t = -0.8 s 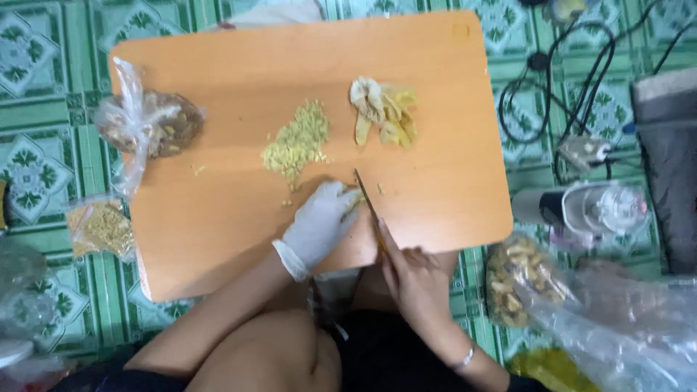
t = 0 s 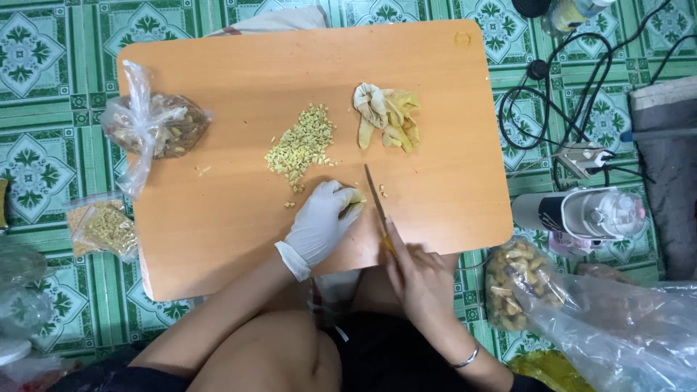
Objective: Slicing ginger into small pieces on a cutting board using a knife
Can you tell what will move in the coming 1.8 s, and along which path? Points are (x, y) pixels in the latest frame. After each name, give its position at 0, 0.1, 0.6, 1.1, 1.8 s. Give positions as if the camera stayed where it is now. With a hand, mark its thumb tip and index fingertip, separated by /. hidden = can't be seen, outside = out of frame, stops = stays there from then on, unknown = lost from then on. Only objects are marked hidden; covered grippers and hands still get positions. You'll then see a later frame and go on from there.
right hand: (391, 255)/(396, 220) (386, 255)/(389, 220) (384, 254)/(383, 218) (383, 251)/(381, 215) (386, 254)/(390, 218)

